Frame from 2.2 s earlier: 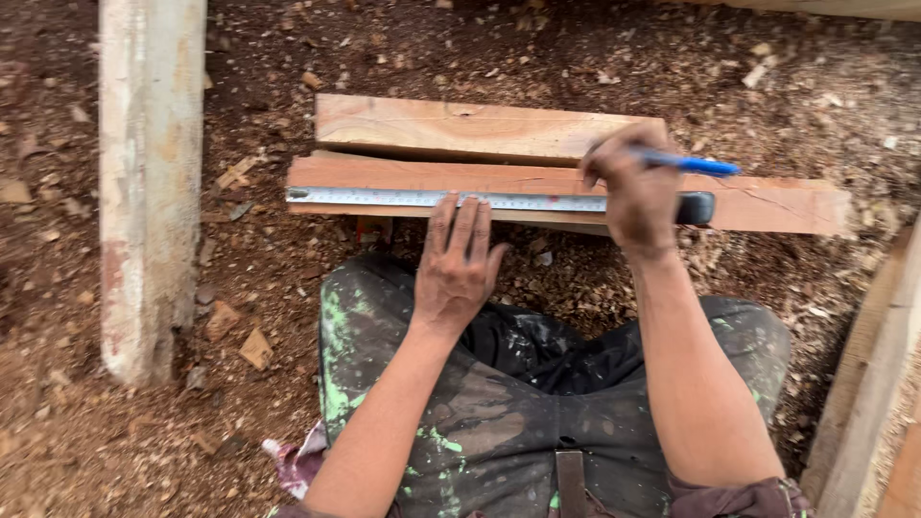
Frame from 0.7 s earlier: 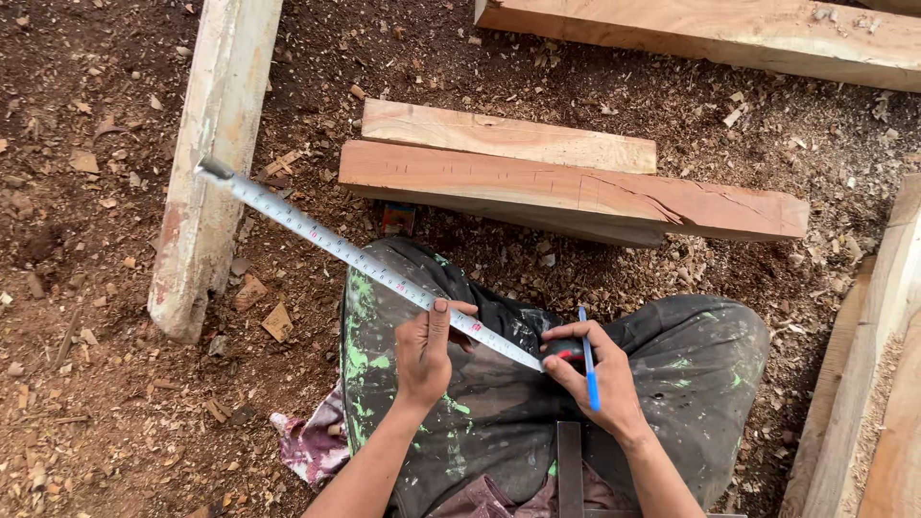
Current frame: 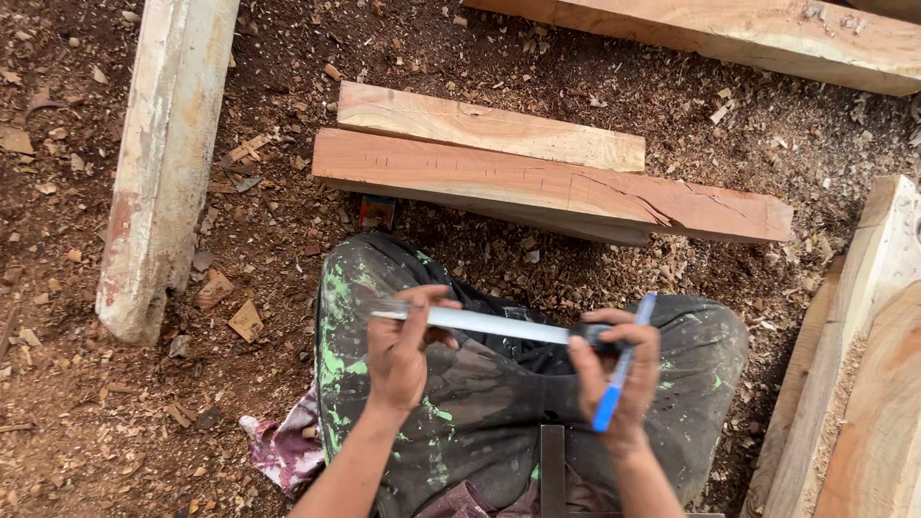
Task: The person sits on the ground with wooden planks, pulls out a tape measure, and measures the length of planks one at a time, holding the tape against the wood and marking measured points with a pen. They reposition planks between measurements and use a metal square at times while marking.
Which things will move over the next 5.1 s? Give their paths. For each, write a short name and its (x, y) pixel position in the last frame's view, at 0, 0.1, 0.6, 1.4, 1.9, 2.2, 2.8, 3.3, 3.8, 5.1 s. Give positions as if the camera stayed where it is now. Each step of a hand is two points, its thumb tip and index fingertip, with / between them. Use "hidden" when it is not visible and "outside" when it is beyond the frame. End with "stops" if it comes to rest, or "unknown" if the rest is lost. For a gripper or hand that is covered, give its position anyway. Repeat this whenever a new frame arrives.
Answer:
red and black tape measure: (596, 340) (618, 342) (603, 345) (632, 217) (623, 216) (624, 215) (623, 214) (623, 214) (623, 215) (467, 319)
blue pen: (625, 363) (646, 365) (634, 351) (651, 230) (645, 227) (645, 226) (642, 226) (641, 224) (641, 225) (487, 332)
left hand: (424, 301)/(449, 296) (481, 309)/(495, 314) (563, 286)/(553, 290) (522, 205)/(522, 190) (516, 197)/(513, 195) (516, 198)/(517, 190) (517, 198)/(515, 192) (516, 199)/(516, 192) (520, 198)/(517, 195) (384, 250)/(426, 247)
right hand: (569, 342)/(602, 332) (598, 341)/(627, 332) (603, 350)/(592, 330) (625, 209)/(640, 218) (621, 210)/(636, 221) (623, 206)/(641, 219) (621, 209)/(640, 222) (619, 210)/(638, 223) (621, 218)/(639, 228) (454, 344)/(470, 302)

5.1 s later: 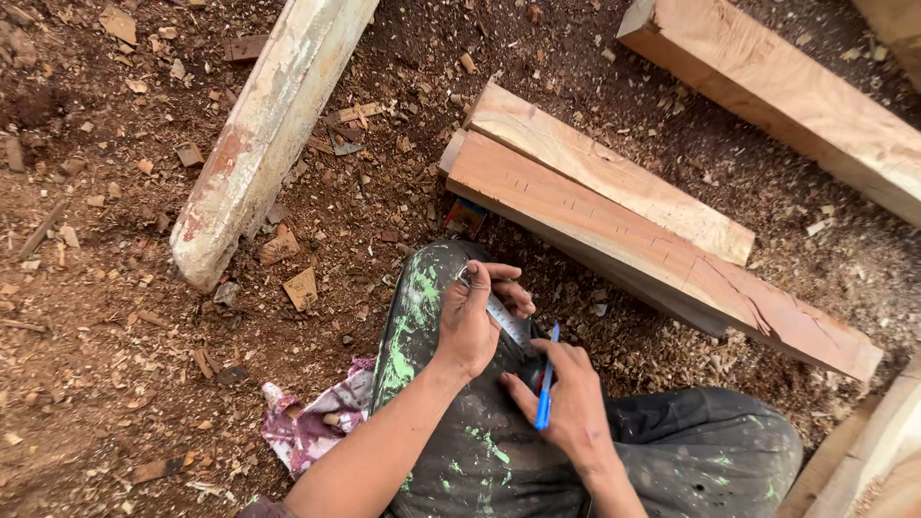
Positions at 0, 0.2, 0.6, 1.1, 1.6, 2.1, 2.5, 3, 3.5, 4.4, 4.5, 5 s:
red and black tape measure: (535, 360) (527, 351) (526, 380) (497, 353) (500, 349) (503, 346) (506, 336) (559, 352) (604, 337) (865, 378) (844, 417) (552, 348)
blue pen: (548, 377) (542, 378) (542, 398) (694, 257) (637, 255) (691, 287) (732, 315) (583, 381) (610, 342) outside (886, 435) (625, 399)
long reddish cracked plank: (655, 256) (655, 256) (655, 256) (655, 256) (659, 264) (666, 258) (658, 237) stops
left hand: (474, 266)/(514, 275) (476, 280)/(514, 281) (501, 373)/(519, 304) (496, 325)/(504, 327) (510, 327)/(512, 329) (517, 329)/(518, 332) (526, 330)/(528, 332) (551, 337)/(556, 311) (610, 480)/(643, 466) outside outside (549, 308)/(566, 312)
right hand: (511, 379)/(537, 341) (512, 379)/(527, 333) (499, 397)/(553, 339) (626, 272)/(700, 224) (633, 249)/(648, 226) (656, 275)/(689, 249) (746, 277)/(729, 271) (530, 401)/(572, 328) (578, 343)/(593, 311) outside/(907, 362) (850, 391)/(874, 386) (606, 373)/(615, 351)

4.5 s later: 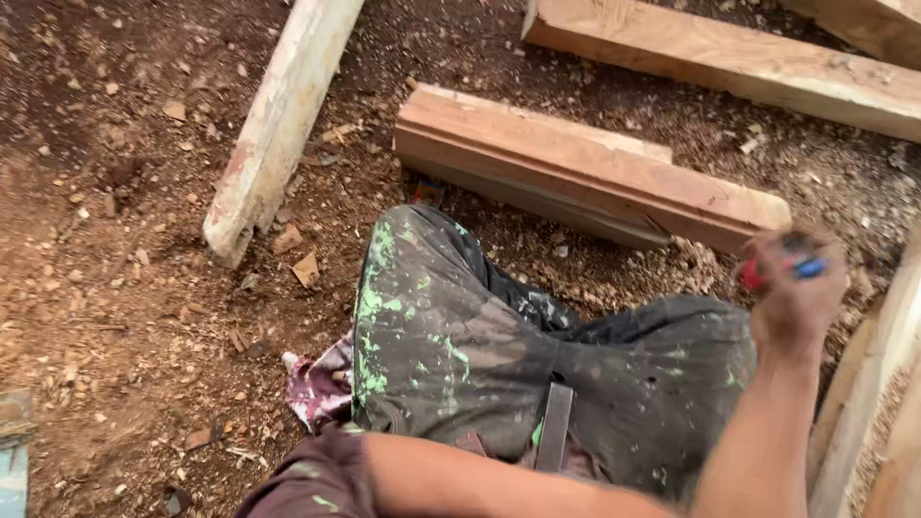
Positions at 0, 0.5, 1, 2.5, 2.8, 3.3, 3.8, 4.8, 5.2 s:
red and black tape measure: (770, 265) (515, 282) (510, 272) (499, 275) (497, 276) (503, 271) (504, 268) (521, 277) (527, 278)
blue pen: (809, 268) (571, 295) (593, 242) (620, 155) (646, 120) (585, 202) (559, 256) (615, 202) (572, 222)
long reddish cracked plank: (590, 171) (590, 171) (590, 171) (598, 164) (617, 135) (609, 87) stops
wide plank with pale edge and angled end: (544, 119) (544, 119) (544, 119) (544, 119) (544, 119) (544, 119) (544, 119) (569, 142) (565, 190)
gray-brown grooved plank: (535, 204) (535, 204) (535, 204) (535, 204) (535, 204) (535, 204) (514, 222) (437, 133) (437, 133)
left hand: outside/(739, 507) (503, 246)/(523, 251) (524, 254)/(524, 261) (518, 266)/(515, 272) (517, 269)/(515, 276) (521, 263)/(519, 268) (521, 260)/(519, 262) (536, 273)/(528, 267) (548, 296)/(536, 282)
right hand: (761, 236)/(786, 230) (549, 276)/(554, 257) (558, 238)/(579, 218) (578, 189)/(608, 133) (610, 152)/(633, 109) (557, 203)/(562, 179) (538, 260)/(548, 243) (590, 191)/(600, 164) (581, 220)/(566, 194)

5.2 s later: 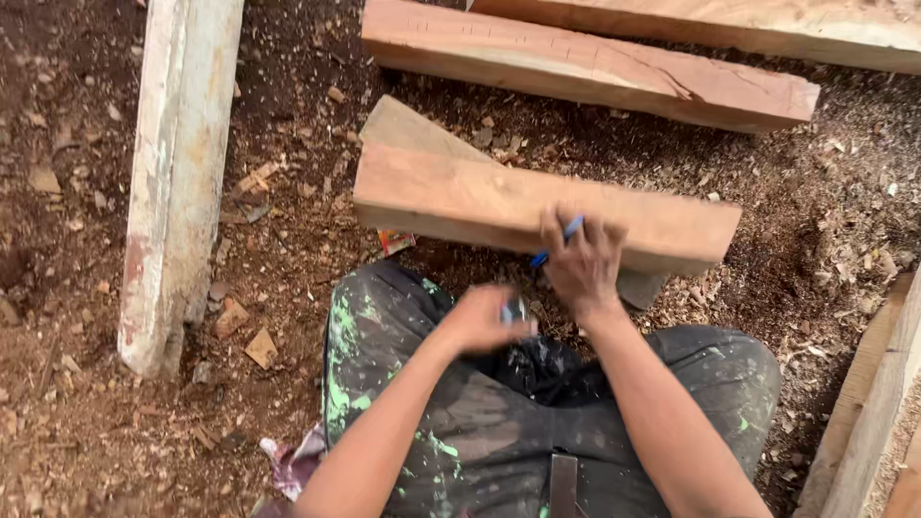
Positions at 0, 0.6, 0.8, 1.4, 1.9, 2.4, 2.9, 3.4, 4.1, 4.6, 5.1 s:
red and black tape measure: (512, 312) (431, 311) (339, 226) (376, 149) (356, 201) (434, 286) (495, 320) (540, 271) (577, 305) (633, 316) (637, 321)
blue pen: (557, 242) (544, 243) (555, 240) (563, 246) (587, 246) (492, 316) (513, 327) (541, 273) (583, 302) (638, 309) (657, 307)
wide plank with pale edge and angled end: (544, 213) (533, 233) (538, 228) (535, 230) (548, 235) (520, 236) stops
left hand: (539, 335)/(523, 311) (453, 313)/(452, 300) (360, 233)/(354, 216) (383, 164)/(393, 148) (381, 207)/(351, 165) (421, 269)/(434, 249) (485, 312)/(472, 305) (386, 193)/(379, 199) (359, 197)/(350, 201) (348, 196)/(331, 191) (595, 315)/(608, 320)
right hand: (567, 235)/(546, 212) (517, 256)/(540, 189) (519, 261)/(558, 191) (516, 266)/(553, 197) (541, 275)/(573, 199) (454, 342)/(474, 265) (476, 313)/(484, 294) (519, 266)/(541, 269) (569, 297)/(586, 300) (633, 305)/(645, 309) (628, 314)/(660, 310)

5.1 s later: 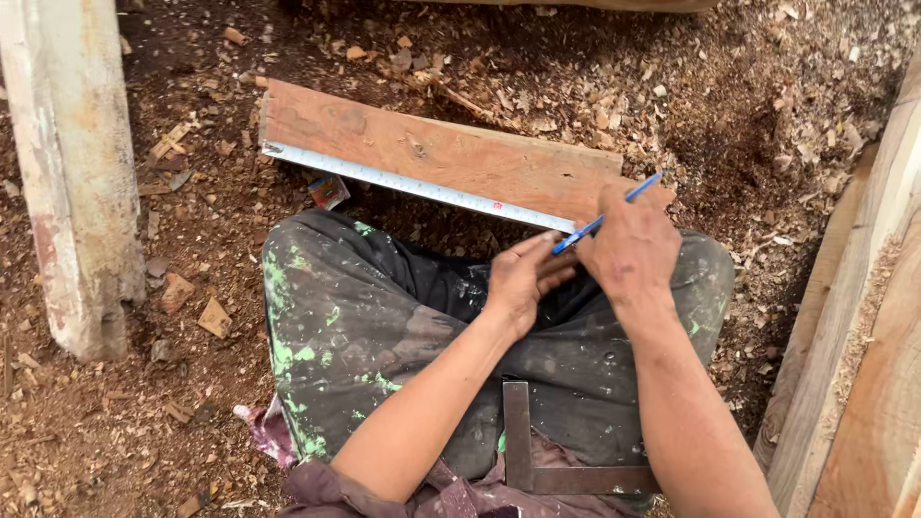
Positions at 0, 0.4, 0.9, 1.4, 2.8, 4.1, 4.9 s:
red and black tape measure: (587, 233) (592, 238) (596, 237) (564, 234) (577, 234) stops
blue pen: (606, 214) (614, 220) (635, 215) (606, 231) (622, 222) stops
left hand: (548, 235)/(565, 239) (564, 222)/(564, 243) (569, 220)/(569, 238) (577, 233)/(570, 250) (593, 236)/(585, 252) stops
right hand: (578, 227)/(609, 217) (574, 225)/(609, 223) (604, 189)/(560, 181) (551, 213)/(553, 209) (576, 208)/(573, 216) (571, 206)/(573, 214) (570, 201)/(575, 207)

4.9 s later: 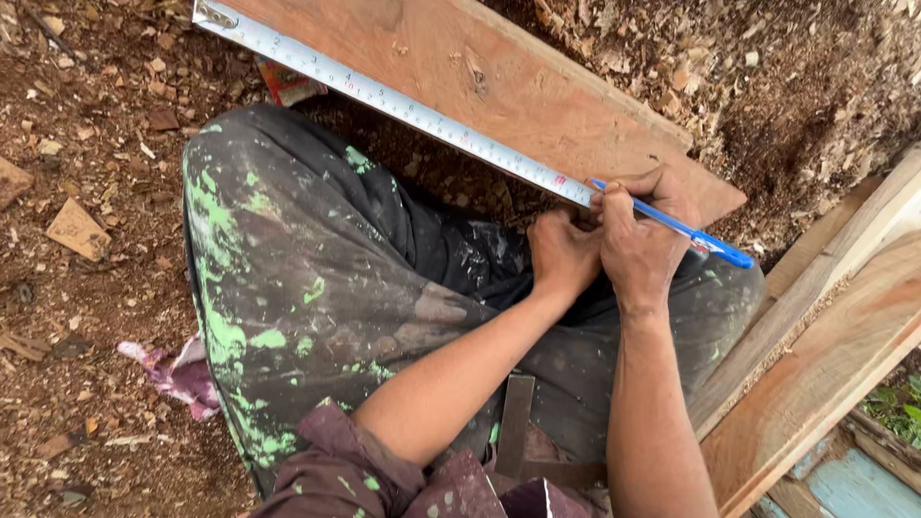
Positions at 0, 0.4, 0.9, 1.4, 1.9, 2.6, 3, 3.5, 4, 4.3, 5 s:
red and black tape measure: (594, 204) (639, 227) (197, 354) (29, 388) (50, 400) (39, 427) (100, 361) (124, 302) (93, 299) (308, 341) (488, 336)
blue pen: (671, 223) (749, 307) (620, 382) (558, 501) (546, 491) (558, 497) (552, 488) (548, 447) (547, 430) (554, 408) (513, 348)
left hand: (613, 213)/(597, 225) (606, 210)/(604, 214) (186, 289)/(199, 286) (8, 363)/(12, 334) (39, 378)/(24, 347) (23, 409)/outside (127, 349)/(45, 312) (150, 300)/(103, 266) (64, 293)/(41, 258) (285, 332)/(301, 306) (474, 330)/(475, 294)
right hand: (619, 180)/(622, 190) (771, 247)/(745, 227) (603, 347)/(605, 331) (524, 472)/(538, 462) (512, 468)/(526, 457) (528, 466)/(536, 459) (525, 471)/(528, 442) (523, 452)/(526, 414) (523, 440)/(522, 405) (504, 419)/(523, 393) (482, 342)/(490, 308)

